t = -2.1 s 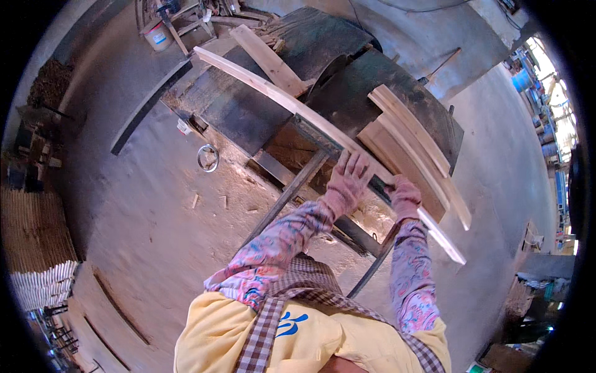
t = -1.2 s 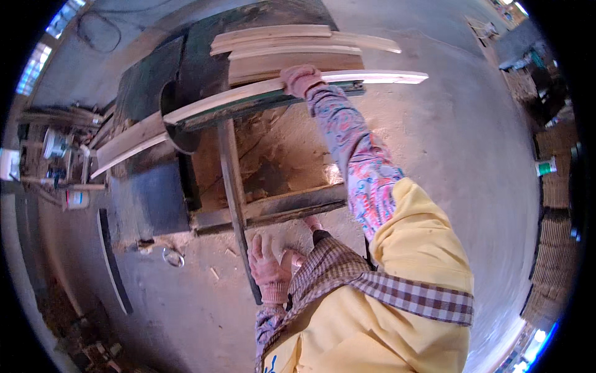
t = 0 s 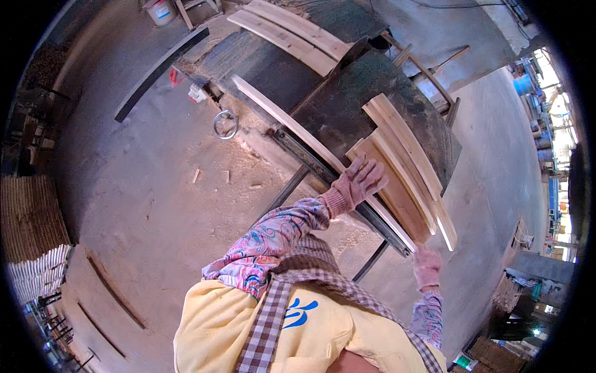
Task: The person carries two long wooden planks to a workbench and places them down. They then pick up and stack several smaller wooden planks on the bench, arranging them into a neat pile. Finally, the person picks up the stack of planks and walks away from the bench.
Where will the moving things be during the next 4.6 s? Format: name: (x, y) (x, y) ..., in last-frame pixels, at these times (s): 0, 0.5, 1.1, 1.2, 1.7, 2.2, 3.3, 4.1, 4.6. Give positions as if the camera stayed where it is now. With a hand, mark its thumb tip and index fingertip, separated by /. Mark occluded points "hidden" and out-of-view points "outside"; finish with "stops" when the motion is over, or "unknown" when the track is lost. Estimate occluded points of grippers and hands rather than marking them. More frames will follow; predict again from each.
pale wooden plank: (331, 159) (292, 158) (296, 144) (289, 142) (290, 141) (329, 160) (346, 170) (283, 202) (267, 213)
dark green sliding saw table: (372, 145) (363, 154) (360, 148) (363, 146) (363, 152) (384, 157) (377, 145) (334, 158) (345, 164)
left hand: (360, 181)/(375, 172) (350, 209)/(358, 196) (351, 205)/(356, 189) (351, 199)/(354, 186) (337, 212)/(351, 191) (255, 282)/(256, 265) (181, 276)/(173, 255) (142, 173)/(137, 147) (201, 69)/(206, 45)
right hand: (418, 252)/(419, 246) (357, 221)/(360, 212) (356, 219)/(368, 204) (354, 217)/(366, 203) (347, 211)/(361, 205) (354, 194)/(360, 191) (367, 199)/(375, 199) (309, 240)/(319, 231) (271, 229)/(286, 224)

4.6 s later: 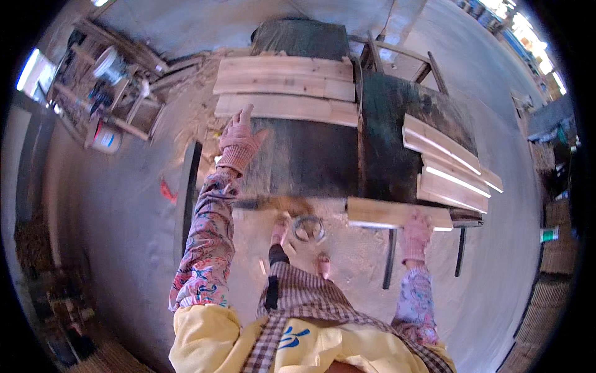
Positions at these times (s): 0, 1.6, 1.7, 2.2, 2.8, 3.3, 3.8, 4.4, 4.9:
pale wooden plank: (399, 215) (411, 220) (402, 222) (397, 222) (403, 233) (402, 231) (402, 233) (399, 229) (399, 225)
bundle of pale wooden planks: (286, 90) (286, 90) (286, 90) (286, 90) (286, 90) (293, 83) (291, 89) (278, 106) (277, 114)
left hand: (265, 134)/(249, 107) (259, 213)/(257, 205) (252, 208)/(253, 202) (242, 198)/(249, 194) (249, 68)/(242, 49) (245, 59)/(251, 43) (250, 82)/(256, 57) (221, 114)/(226, 87) (227, 129)/(234, 100)
right hand: (410, 223)/(418, 212) (418, 232)/(423, 219) (414, 227)/(419, 218) (409, 226)/(414, 217) (415, 233)/(420, 217) (413, 231)/(419, 217) (413, 232)/(419, 218) (408, 235)/(417, 215) (410, 229)/(417, 213)

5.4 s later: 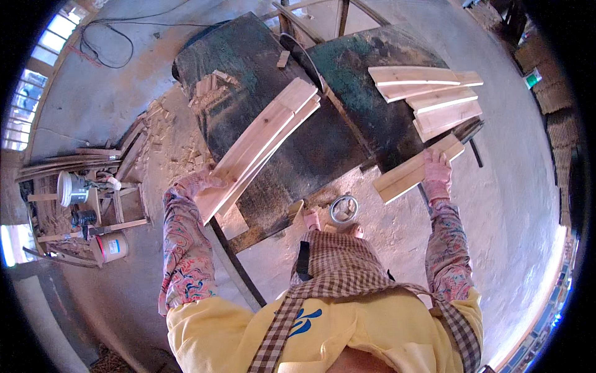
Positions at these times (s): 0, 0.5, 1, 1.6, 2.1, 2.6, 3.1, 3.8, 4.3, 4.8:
pale wooden plank: (419, 169) (418, 170) (452, 138) (478, 154) (453, 119) (444, 121) (436, 123) (447, 94) (474, 58) (465, 77)
bundle of pale wooden planks: (261, 147) (277, 180) (315, 200) (422, 166) (413, 132) (420, 139) (415, 142) (412, 112) (444, 71) (443, 61)
left hand: (226, 186)/(219, 171) (258, 229)/(265, 223) (320, 247)/(318, 237) (452, 231)/(435, 212) (455, 170)/(459, 166) (460, 141)/(456, 144) (443, 155)/(435, 154) (462, 131)/(443, 122) (478, 101)/(467, 89) (488, 84)/(484, 68)
right hand: (430, 169)/(428, 151) (429, 169)/(427, 153) (464, 178)/(467, 164) (479, 198)/(464, 169) (478, 165)/(476, 124) (466, 146)/(446, 118) (453, 135)/(445, 118) (466, 104)/(465, 84) (473, 72)/(477, 57) (471, 76)/(475, 56)

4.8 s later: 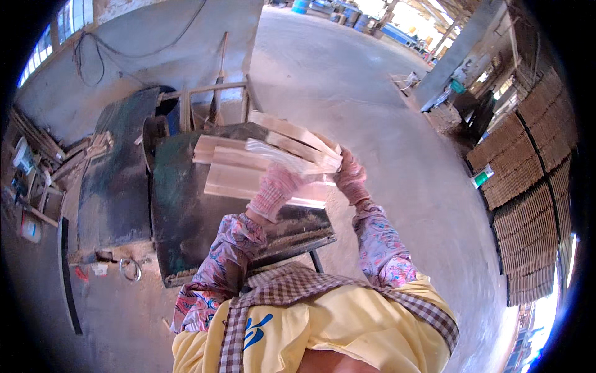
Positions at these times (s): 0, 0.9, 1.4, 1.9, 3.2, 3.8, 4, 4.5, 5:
pale wooden plank: (297, 171) (251, 217) hidden hidden hidden hidden hidden hidden hidden
bundle of pale wooden planks: (293, 154) (236, 233) (244, 242) (258, 259) (251, 263) (254, 265) (253, 264) stops
wide wooden plank: (251, 184) (251, 184) (251, 184) (284, 186) hidden hidden hidden hidden hidden
long pale wooden plank: (282, 173) (282, 173) (282, 173) (282, 173) (282, 173) (280, 179) (279, 179) (203, 122) (238, 75)
left hand: (306, 175)/(308, 154) (254, 278)/(246, 255) (237, 251)/(241, 226) (244, 271)/(245, 239) (234, 250)/(226, 242) (240, 254)/(229, 250) (244, 255)/(234, 247) (235, 154)/(220, 132) (249, 139)/(197, 101)
right hand: (326, 170)/(337, 145) (282, 225)/(271, 207) (264, 212)/(269, 185) (267, 208)/(264, 184) (237, 172)/(239, 161) (276, 179)/(274, 165) (301, 193)/(296, 167) (263, 165)/(258, 134) (236, 165)/(233, 143)

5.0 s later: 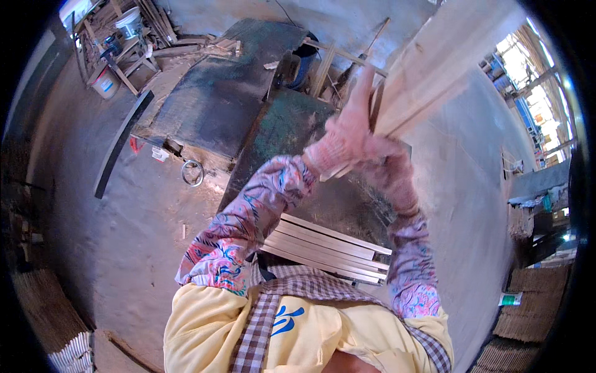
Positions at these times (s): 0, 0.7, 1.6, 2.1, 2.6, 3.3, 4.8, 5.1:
bundle of pale wooden planks: (312, 247) (312, 247) (312, 247) (296, 242) (285, 238) (306, 259) (308, 191) (302, 186)
pale wooden plank: hidden (290, 157) (285, 202) (278, 208) hidden hidden hidden hidden
long pale wooden plank: (419, 79) (350, 166) (289, 206) (281, 207) (291, 218) (305, 236) (320, 182) (316, 176)
dark green sliding saw table: (312, 177) (312, 177) (312, 177) (312, 177) (312, 177) (312, 177) (325, 150) (319, 141)
left hand: (398, 151)/(362, 72) (334, 182)/(346, 146) (302, 215)/(299, 209) (302, 223)/(296, 217) (167, 185)/(171, 189) (163, 166)/(167, 172) (311, 213)/(305, 224) (309, 209)/(305, 219)
right hand: (364, 161)/(372, 136) (363, 185)/(354, 159) (330, 223)/(323, 210) (323, 234)/(317, 210) (315, 233)/(318, 214) (340, 251)/(340, 245) (324, 176)/(330, 174) (325, 169)/(330, 169)

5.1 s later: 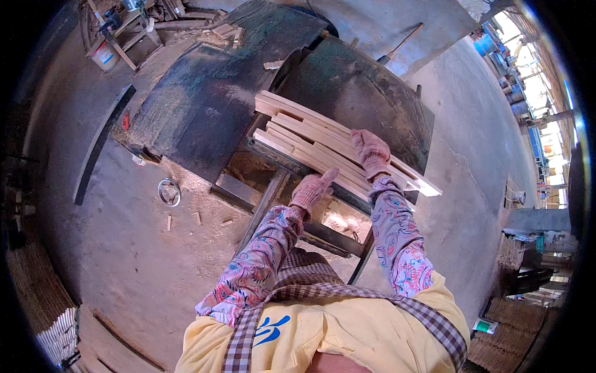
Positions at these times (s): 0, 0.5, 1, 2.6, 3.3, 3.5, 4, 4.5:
bundle of pale wooden planks: (331, 149) (330, 151) (339, 149) (341, 152) (317, 171) (319, 179) (340, 193) (344, 167)
long pale wooden plank: (352, 137) (348, 138) (354, 137) (362, 139) (335, 151) (339, 156) (362, 176) (365, 155)
dark green sliding saw table: (349, 112) (347, 113) (356, 116) (352, 114) (348, 137) stops
left hand: (338, 172)/(328, 187) (335, 170)/(327, 186) (339, 167)/(331, 185) (180, 167)/(187, 170) (162, 114)/(166, 115) (183, 108)/(185, 108) (348, 170)/(347, 152) (337, 161)/(336, 145)
right hand: (358, 136)/(361, 138) (356, 131)/(361, 140) (360, 127)/(365, 140) (372, 134)/(374, 135) (360, 149)/(363, 149) (361, 153)/(367, 148) (349, 216)/(332, 222) (370, 210)/(346, 195)

